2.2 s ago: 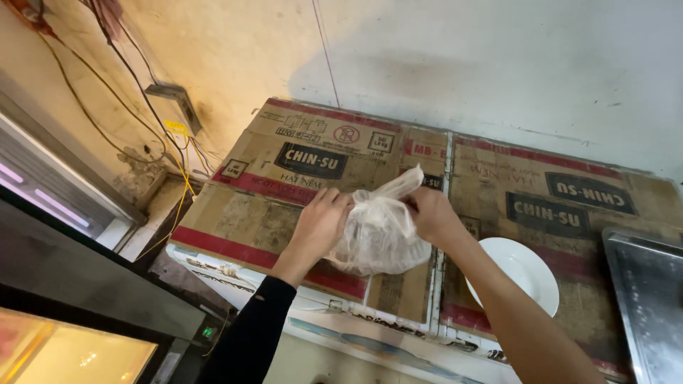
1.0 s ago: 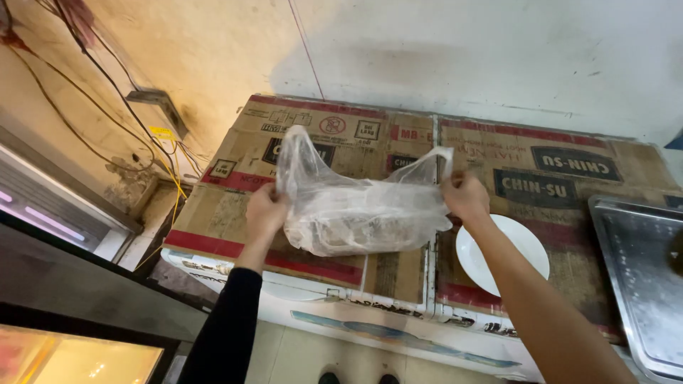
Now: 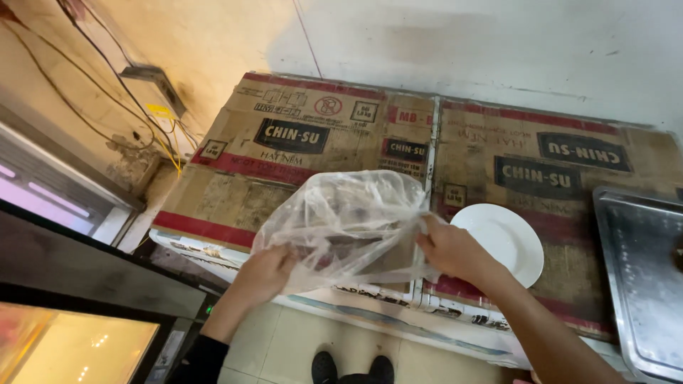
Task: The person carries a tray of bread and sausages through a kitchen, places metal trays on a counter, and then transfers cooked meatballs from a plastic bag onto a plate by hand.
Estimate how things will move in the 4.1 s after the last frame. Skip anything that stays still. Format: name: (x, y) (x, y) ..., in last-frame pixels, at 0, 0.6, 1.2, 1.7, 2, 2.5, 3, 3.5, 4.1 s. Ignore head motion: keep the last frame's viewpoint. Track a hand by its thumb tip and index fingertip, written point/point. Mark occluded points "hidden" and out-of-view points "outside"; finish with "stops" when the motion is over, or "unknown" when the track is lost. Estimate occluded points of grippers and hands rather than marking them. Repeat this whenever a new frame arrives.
translucent plastic carrier bag: (344, 227) (347, 208) (341, 217) (341, 208) (345, 204) (343, 207) stops
thin plastic cover sheet: hidden (342, 203) (342, 203) (357, 193) (364, 189) (367, 187) (359, 168) (311, 154) (312, 168)
left hand: (299, 258)/(295, 260) (296, 174)/(293, 177) (247, 203)/(257, 205) (354, 235)/(351, 223) (353, 229)/(352, 225) (381, 238)/(372, 223) (371, 196)/(339, 170) (300, 146)/(292, 151) (346, 175)/(340, 177)
right hand: (414, 236)/(418, 222) (401, 164)/(409, 164) (399, 183)/(405, 177) (401, 163)/(405, 169) (406, 143)/(404, 153) (397, 140)/(387, 149) (376, 124)/(364, 133) (370, 134)/(364, 136) (396, 210)/(389, 205)

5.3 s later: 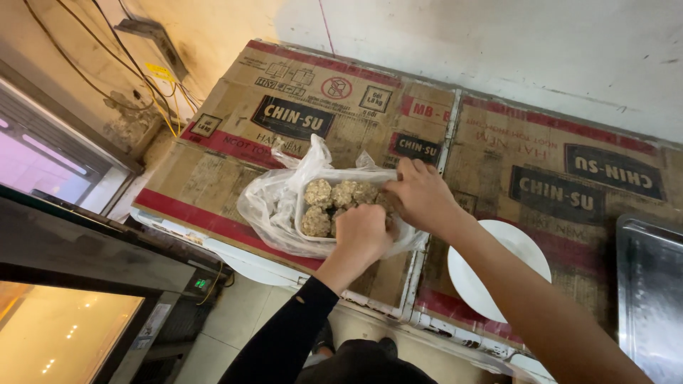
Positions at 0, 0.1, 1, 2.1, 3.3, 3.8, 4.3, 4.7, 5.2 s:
lumpy brown meatball: hidden hidden (406, 179) hidden (480, 255) stops
lumpy brown meatball: hidden hidden hidden hidden hidden (387, 207) (491, 218) (510, 255) (504, 256)
lumpy brown meatball: hidden hidden hidden hidden (361, 204) (362, 207) (439, 225) (477, 273) (471, 272)
left hand: (393, 227)/(379, 227) (394, 230)/(380, 232) (399, 228)/(383, 226) (391, 217)/(380, 215) (362, 207)/(352, 205) (364, 209)/(350, 212) (437, 230)/(425, 223) (482, 269)/(464, 271) (360, 201)/(353, 194)
right hand: (392, 198)/(386, 190) (391, 200)/(385, 191) (407, 189)/(418, 177) (405, 217)/(399, 205) (390, 230)/(399, 208) (389, 221)/(404, 208) (504, 219)/(514, 212) (527, 250)/(531, 244) (398, 193)/(403, 186)

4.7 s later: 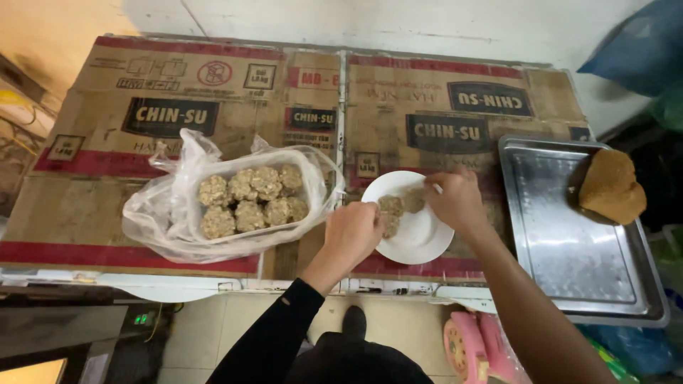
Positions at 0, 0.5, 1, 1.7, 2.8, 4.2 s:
lumpy brown meatball: hidden hidden hidden (241, 189) (405, 236) (405, 236)
lumpy brown meatball: hidden hidden hidden (259, 199) (424, 223) (424, 223)
left hand: (386, 218)/(372, 226) (245, 186)/(238, 181) (238, 195)/(225, 187) (220, 182)/(211, 184) (372, 208)/(368, 204) (212, 209)/(212, 211)
right hand: (424, 189)/(428, 183) (284, 167)/(290, 160) (252, 189)/(276, 177) (245, 208)/(258, 187) (414, 183)/(421, 176) (239, 197)/(250, 173)

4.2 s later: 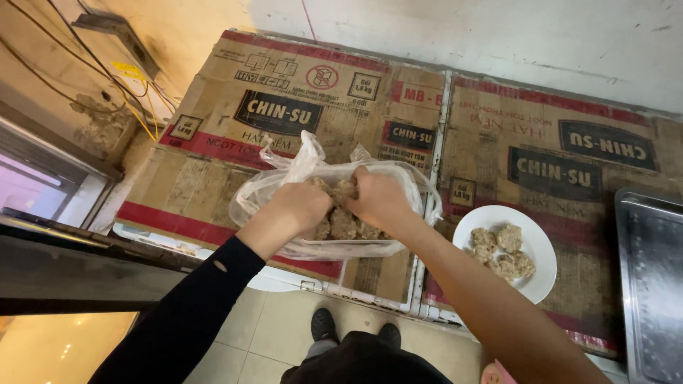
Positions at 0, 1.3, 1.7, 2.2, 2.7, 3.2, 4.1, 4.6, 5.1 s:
thin plastic cover sheet: (300, 157) (300, 157) (300, 157) (300, 157) (300, 157) (300, 157) (300, 157) (311, 158) (348, 179)
lumpy brown meatball: (322, 192) (500, 254) (501, 234) (497, 234) (494, 234) stops
lumpy brown meatball: (345, 192) (521, 252) stops
left hand: (316, 211)/(314, 212) (494, 264)/(481, 249) (506, 227)/(486, 220) (335, 193)/(326, 181) (319, 195)/(311, 191) (423, 206)/(412, 199) (325, 175)/(307, 154) (296, 179)/(297, 172) (317, 209)/(317, 195)
right hand: (345, 204)/(358, 183) (524, 257)/(531, 250) (548, 229)/(559, 229) (420, 190)/(420, 190) (398, 185)/(400, 185) (502, 178)/(495, 187) (418, 171)/(418, 172) (323, 160)/(299, 123) (397, 178)/(393, 172)

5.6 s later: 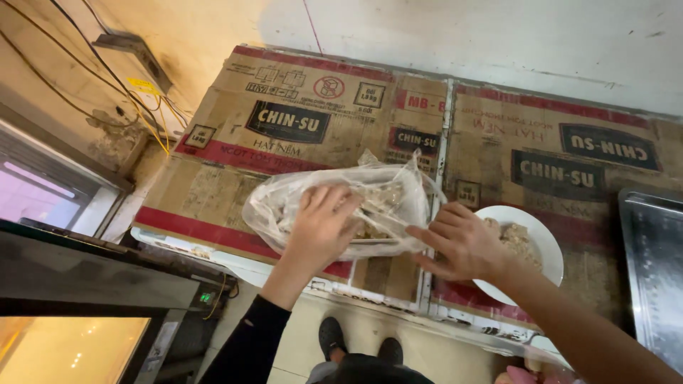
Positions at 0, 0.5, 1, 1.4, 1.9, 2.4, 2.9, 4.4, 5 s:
translucent plastic carrier bag: (341, 211) (341, 211) (341, 211) (341, 211) (339, 209) (339, 206) (358, 204) (353, 203) (376, 194)
white plastic tub of meatballs: (361, 210) (361, 210) (361, 210) (361, 210) (361, 210) (361, 210) (361, 210) (361, 210) (355, 196)
thin plastic cover sheet: (374, 203) (364, 200) (359, 202) (363, 204) (368, 207) (364, 206) (364, 206) hidden hidden
left hand: (358, 224)/(359, 197) (344, 246)/(353, 233) (334, 268)/(339, 254) (367, 258)/(355, 249) (404, 266)/(410, 247) (369, 259)/(371, 240) (300, 182)/(271, 162) (402, 175)/(405, 167) (418, 172)/(395, 175)
right hand: (417, 248)/(412, 227) (401, 173)/(412, 169) (409, 161)/(421, 162) (404, 200)/(421, 218) (420, 230)/(427, 238) (431, 200)/(443, 199) (454, 170)/(437, 167) (425, 172)/(423, 154) (461, 195)/(451, 150)

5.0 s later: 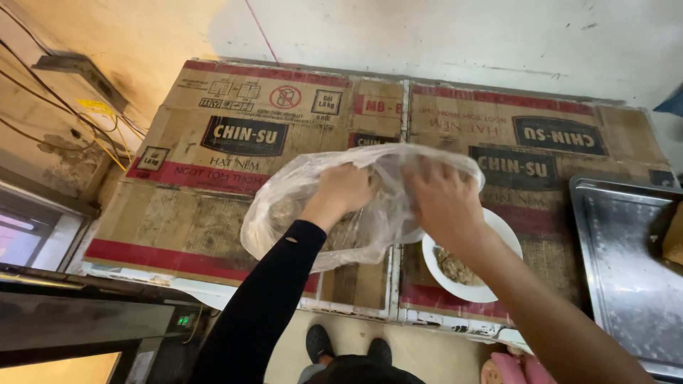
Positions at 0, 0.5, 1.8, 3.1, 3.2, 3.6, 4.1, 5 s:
translucent plastic carrier bag: (341, 208) (350, 213) (348, 255) (329, 251) (330, 247) (319, 255) (331, 251) (315, 225)
white plastic tub of meatballs: (318, 213) (321, 225) (328, 235) (322, 232) (324, 230) (321, 244) (326, 273) (324, 276)
left hand: (379, 183)/(358, 187) (368, 234)/(361, 211) (372, 329)/(363, 307) (273, 262)/(268, 274) (270, 262)/(266, 274) (259, 295)/(244, 288) (230, 226)/(216, 218) (270, 60)/(266, 55)
right hand: (421, 205)/(407, 161) (400, 262)/(401, 248) (376, 275)/(378, 260) (375, 256)/(390, 213) (377, 254)/(392, 212) (390, 255)/(406, 201) (446, 199)/(434, 184) (322, 89)/(328, 95)

